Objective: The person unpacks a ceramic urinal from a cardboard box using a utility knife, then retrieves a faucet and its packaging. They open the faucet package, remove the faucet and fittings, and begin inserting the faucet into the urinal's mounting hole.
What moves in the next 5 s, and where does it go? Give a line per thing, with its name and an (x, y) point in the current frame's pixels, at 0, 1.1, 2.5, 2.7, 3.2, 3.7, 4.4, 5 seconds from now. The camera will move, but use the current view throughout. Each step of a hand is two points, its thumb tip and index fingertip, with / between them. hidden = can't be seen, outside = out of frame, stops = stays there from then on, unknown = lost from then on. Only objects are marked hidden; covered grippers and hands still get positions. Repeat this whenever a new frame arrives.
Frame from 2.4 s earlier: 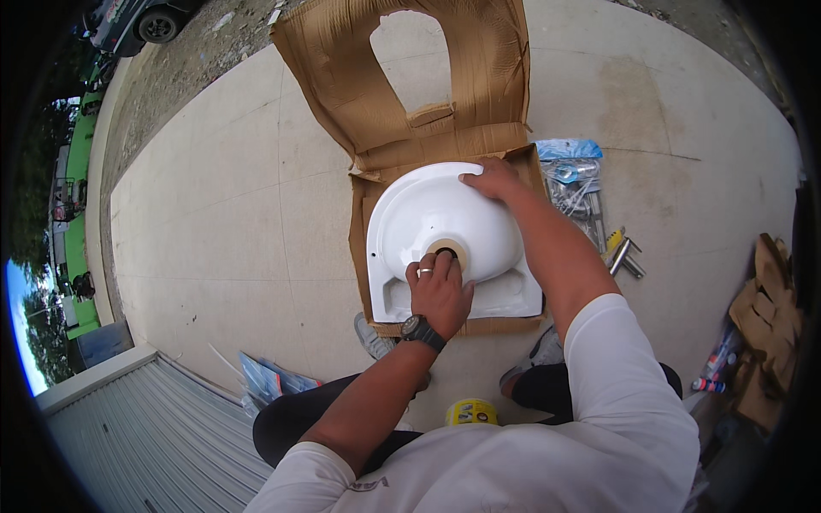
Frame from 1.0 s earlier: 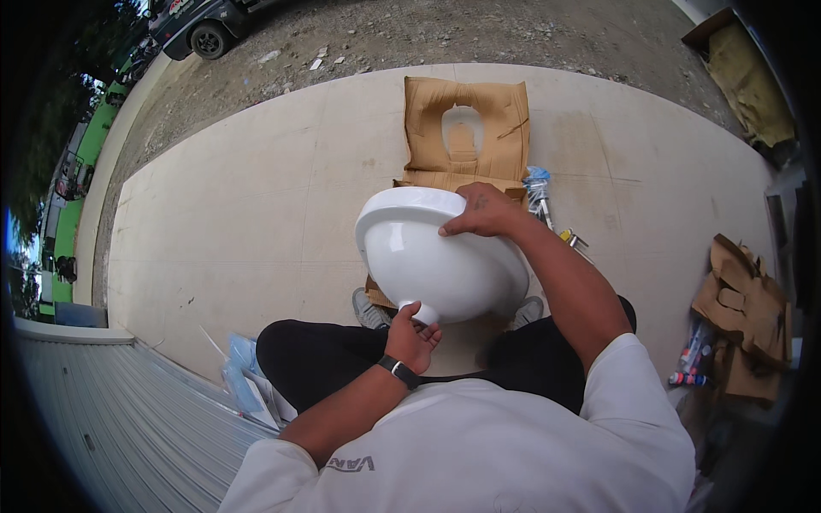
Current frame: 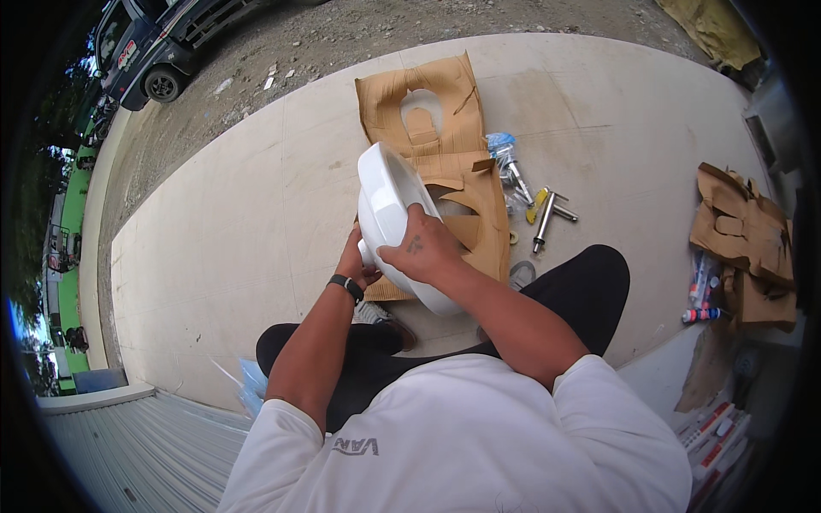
white ceramic basin: (403, 224) (393, 236) (392, 236) (401, 229) (435, 240) (420, 250) (411, 237) (417, 237)
left hand: (357, 223)/(379, 234) (336, 235)/(353, 237) (323, 250)/(308, 229) (327, 247)/(319, 231) (384, 254)/(384, 255) (374, 247)/(370, 249) (458, 231)/(433, 196) (459, 261)/(453, 224)
right hand: (387, 252)/(413, 219) (348, 281)/(361, 254) (447, 215)/(442, 234) (456, 217)/(457, 223) (460, 242)/(468, 231) (443, 259)/(456, 247) (440, 267)/(456, 249) (535, 234)/(543, 241)

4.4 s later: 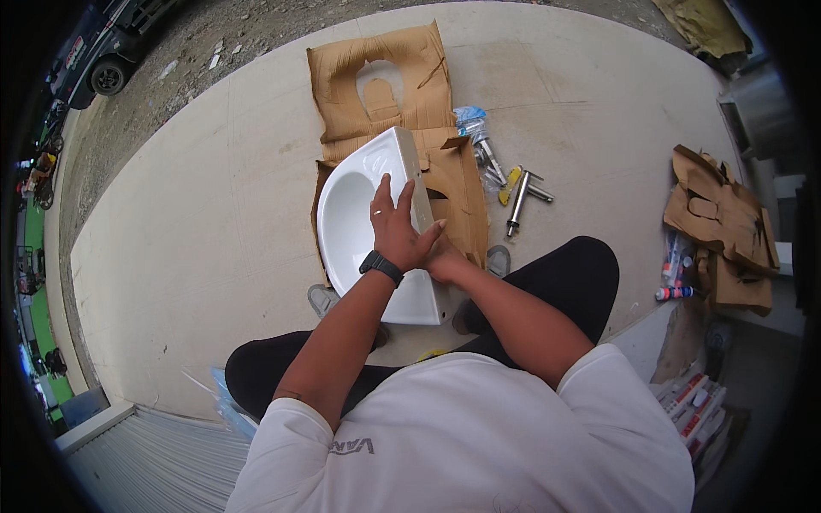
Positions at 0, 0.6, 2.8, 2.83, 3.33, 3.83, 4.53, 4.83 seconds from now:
steel faucet: (523, 198) (521, 196) (432, 243) (432, 239) (379, 215) (372, 246) (380, 248) (380, 247)
brass mounting nut with black washer: (486, 221) (486, 221) (484, 223) (484, 223) (492, 219) (495, 193) (405, 247) (401, 244)
left hand: (430, 223)/(400, 184) (433, 257)/(424, 216) (408, 270)/(407, 244) (409, 268)/(408, 242) (368, 242)/(358, 218) (378, 255)/(371, 238) (398, 259)/(393, 246) (394, 261)/(384, 250)
right hand: (410, 261)/(426, 239) (507, 215)/(515, 222) (485, 228)/(492, 222) (482, 228)/(489, 222) (492, 216)/(500, 211) (500, 194)/(488, 178) (402, 254)/(390, 236) (400, 250)/(389, 230)

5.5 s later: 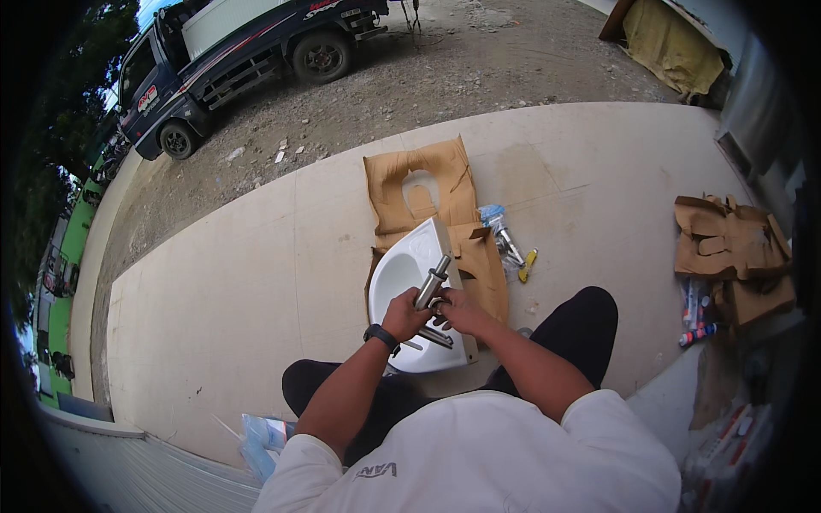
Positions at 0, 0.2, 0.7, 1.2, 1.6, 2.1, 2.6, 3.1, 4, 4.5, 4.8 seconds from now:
steel faucet: (427, 295) (417, 296) (405, 309) (411, 305) (416, 303) stops
brass mounting nut with black washer: (439, 308) (451, 295) (468, 286) hidden hidden hidden hidden hidden hidden hidden hidden
left hand: (433, 309)/(421, 304) (428, 307)/(413, 306) (410, 320)/(402, 304) (415, 315)/(409, 305) (420, 311)/(414, 305) (421, 310)/(417, 304) (423, 308)/(417, 303) (421, 307)/(418, 299) (423, 296)/(426, 293) stops
right hand: (438, 305)/(430, 298) (451, 292)/(445, 285) (468, 281)/(468, 279) (450, 294)/(448, 292) (448, 294)/(441, 295) (455, 290)/(445, 292) (452, 294)/(443, 294) (452, 294)/(443, 294) (451, 297)/(443, 302) stops

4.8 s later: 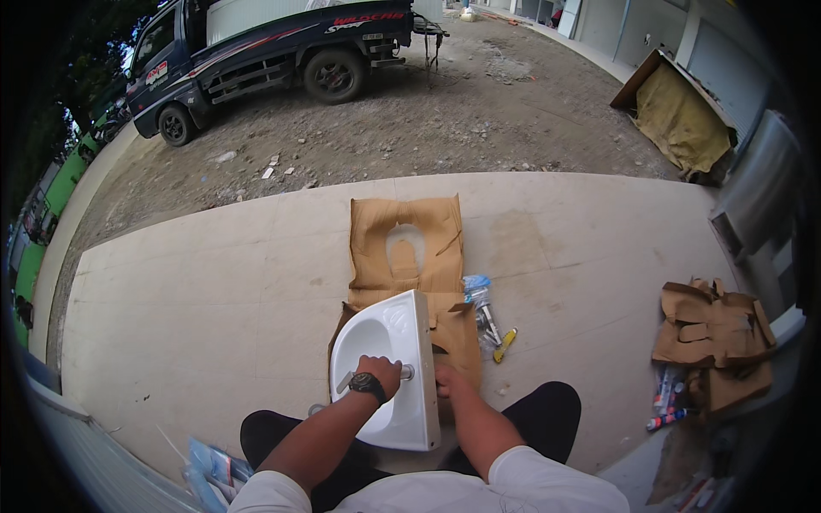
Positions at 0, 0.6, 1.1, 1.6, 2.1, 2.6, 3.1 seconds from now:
right hand: (417, 367)/(409, 372) (430, 349)/(424, 363) (429, 352)/(420, 364) (429, 353)/(416, 364) stops

